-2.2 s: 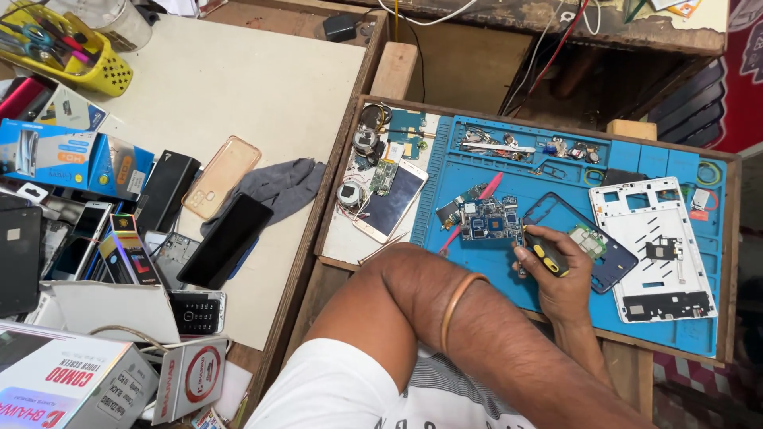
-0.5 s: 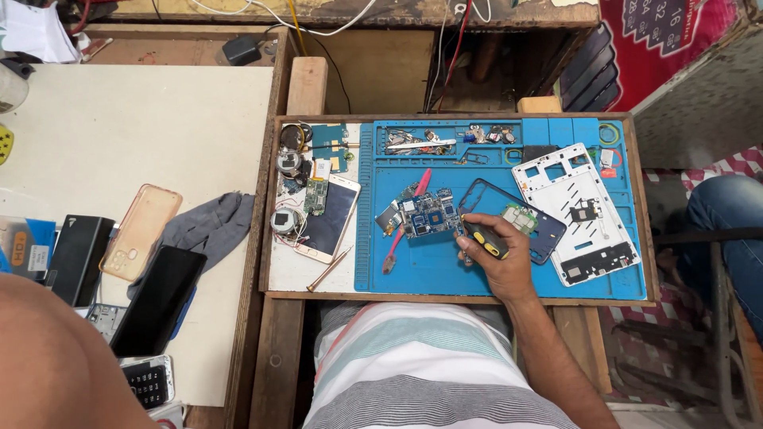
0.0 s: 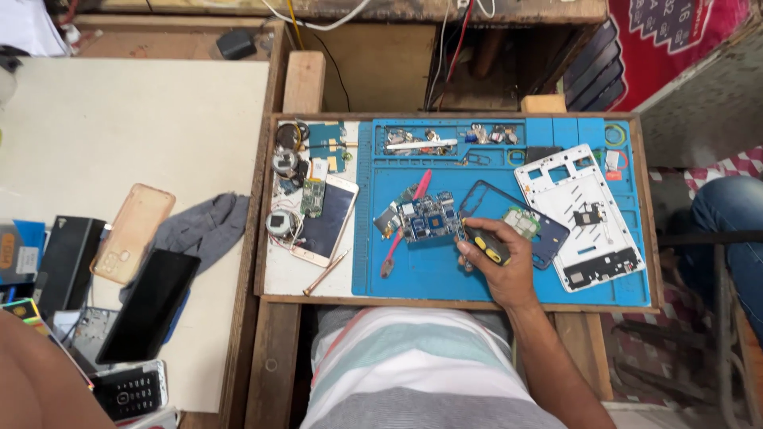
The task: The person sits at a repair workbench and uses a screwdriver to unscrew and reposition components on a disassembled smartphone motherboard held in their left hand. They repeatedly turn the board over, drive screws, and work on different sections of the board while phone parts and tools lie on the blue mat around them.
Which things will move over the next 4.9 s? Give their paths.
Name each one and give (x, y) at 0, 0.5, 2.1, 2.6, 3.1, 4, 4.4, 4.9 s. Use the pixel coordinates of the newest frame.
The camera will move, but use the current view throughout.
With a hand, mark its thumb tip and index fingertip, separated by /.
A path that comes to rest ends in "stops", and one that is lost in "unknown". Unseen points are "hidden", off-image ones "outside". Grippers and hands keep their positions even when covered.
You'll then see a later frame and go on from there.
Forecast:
blue smartphone motherboard: (432, 219) (426, 223) (435, 208) (436, 207) (439, 208) (457, 204) (449, 207) (444, 206)
yellow and black screwdriver: (482, 243) (475, 248) (482, 235) (482, 235) (486, 235) (503, 233) (498, 233) (503, 224)
right hand: (461, 247)/(466, 224) (454, 250)/(459, 229) (464, 239)/(468, 217) (463, 238)/(468, 216) (466, 238)/(471, 216) (484, 235)/(493, 212) (479, 238)/(484, 215) (492, 231)/(499, 213)

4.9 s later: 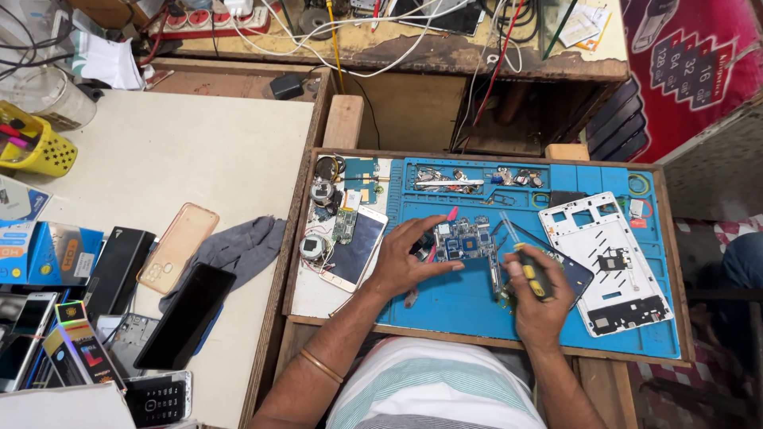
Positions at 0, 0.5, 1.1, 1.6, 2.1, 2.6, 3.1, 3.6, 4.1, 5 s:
yellow and black screwdriver: (525, 263) (491, 291) (492, 291) (524, 274) (514, 270) stops
left hand: (459, 272)/(445, 217) (460, 280)/(453, 226) (458, 279)/(450, 222) (454, 273)/(443, 219) (452, 270)/(441, 215) (425, 229)/(429, 218) (426, 232)/(428, 224) (426, 233)/(426, 226) (444, 237)/(440, 224) outside
right hand: (513, 269)/(520, 252) (480, 295)/(484, 270) (481, 296)/(481, 274) (517, 274)/(520, 259) (498, 273)/(505, 255) (497, 272)/(505, 255) (495, 273)/(503, 256) (495, 273)/(502, 256) stops

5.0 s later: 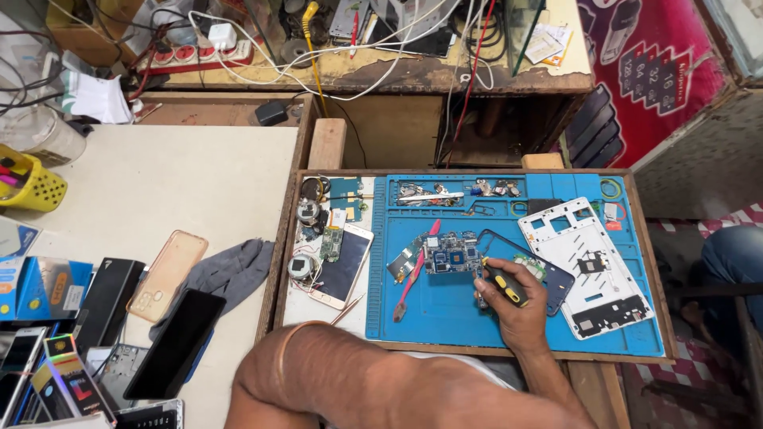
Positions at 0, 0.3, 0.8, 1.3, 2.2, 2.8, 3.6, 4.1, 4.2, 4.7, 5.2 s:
yellow and black screwdriver: (500, 281) (500, 281) (504, 280) (498, 284) (496, 283) (496, 282) (503, 277) (503, 271) (514, 275) (477, 297) (477, 298)
left hand: outside outside (450, 284)/(432, 224) (426, 261)/(425, 244) (416, 246)/(422, 240) (417, 245)/(423, 240) (440, 286)/(430, 230) (439, 281)/(428, 229) (439, 280)/(429, 228) (445, 288)/(437, 233) (443, 286)/(435, 232)
right hand: (479, 286)/(487, 264) (480, 286)/(488, 265) (483, 284)/(491, 262) (477, 287)/(484, 266) (476, 286)/(482, 265) (476, 285)/(482, 264) (481, 282)/(487, 262) (490, 278)/(497, 259) (497, 281)/(505, 261) (466, 304)/(468, 277) (468, 305)/(467, 280)

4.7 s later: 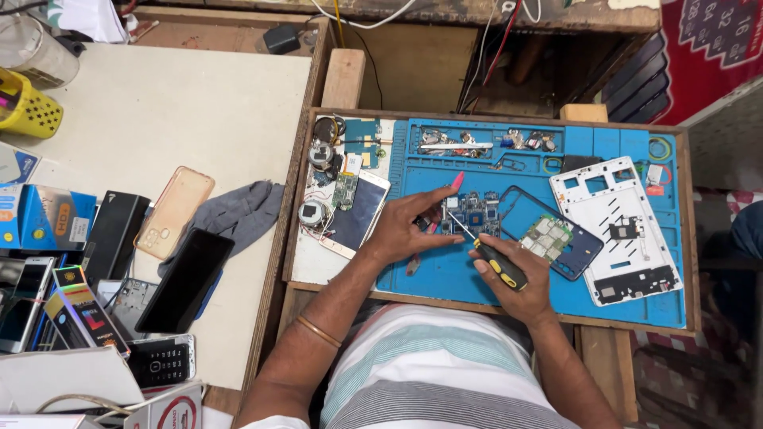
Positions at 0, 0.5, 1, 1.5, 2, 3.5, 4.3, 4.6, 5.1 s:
yellow and black screwdriver: (491, 256) (490, 257) (506, 251) stops
right hand: (479, 263)/(484, 235) (480, 263)/(482, 238) (495, 253)/(501, 229) stops

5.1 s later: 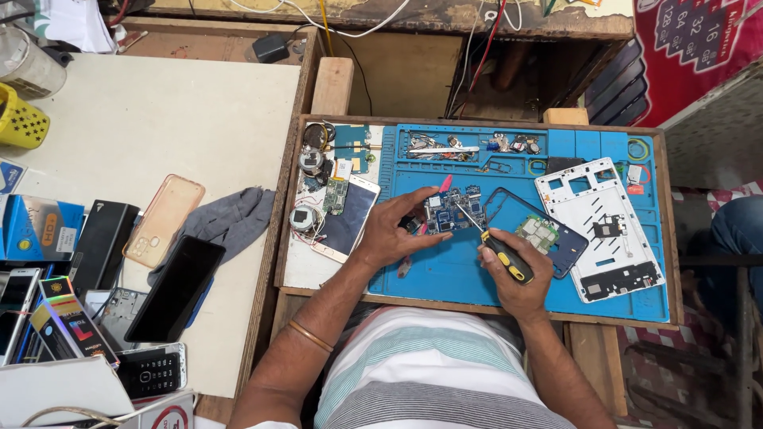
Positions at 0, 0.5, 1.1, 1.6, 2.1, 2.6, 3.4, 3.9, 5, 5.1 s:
yellow and black screwdriver: (497, 250) (496, 250) (492, 251) (481, 256) (486, 255) (525, 236) (505, 246) (508, 262) (500, 254) (501, 256)
left hand: (446, 240)/(437, 189) (446, 240)/(438, 188) (447, 241)/(439, 188) (450, 248)/(445, 192) (446, 241)/(438, 187) (442, 236)/(430, 183) (441, 233)/(424, 181) (442, 231)/(423, 180) (444, 237)/(432, 184) (445, 238)/(432, 184)
right hand: (486, 252)/(492, 231) (485, 252)/(491, 231) (481, 254)/(486, 233) (471, 261)/(476, 239) (480, 259)/(483, 238) (512, 237)/(519, 219) (489, 247)/(499, 228) (500, 262)/(501, 245) (491, 254)/(488, 242) (492, 254)/(489, 241)

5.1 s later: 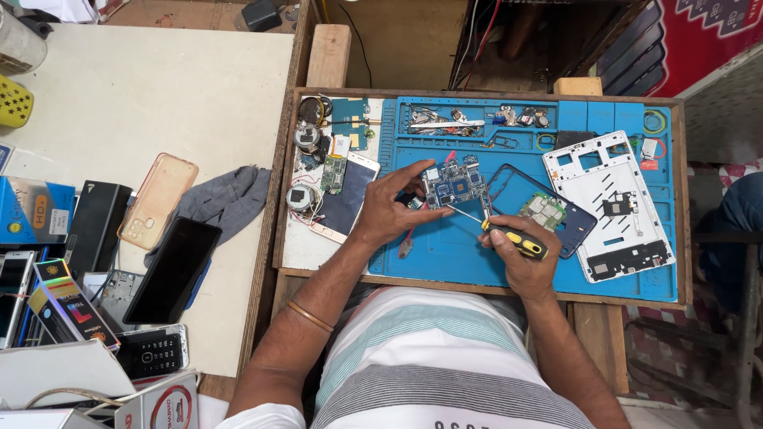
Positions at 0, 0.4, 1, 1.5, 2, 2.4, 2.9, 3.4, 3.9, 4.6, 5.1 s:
yellow and black screwdriver: (504, 235) (510, 230) (507, 236) (503, 235) (496, 242) (484, 245) (484, 245) (491, 246) (503, 237) (522, 234) (508, 223)
right hand: (496, 233)/(493, 220) (503, 230)/(501, 216) (497, 234)/(495, 222) (492, 235)/(490, 222) (486, 240)/(490, 224) (471, 244)/(475, 227) (471, 246)/(474, 230) (480, 244)/(482, 229) (491, 236)/(492, 223) (510, 230)/(515, 216) (490, 225)/(500, 205)

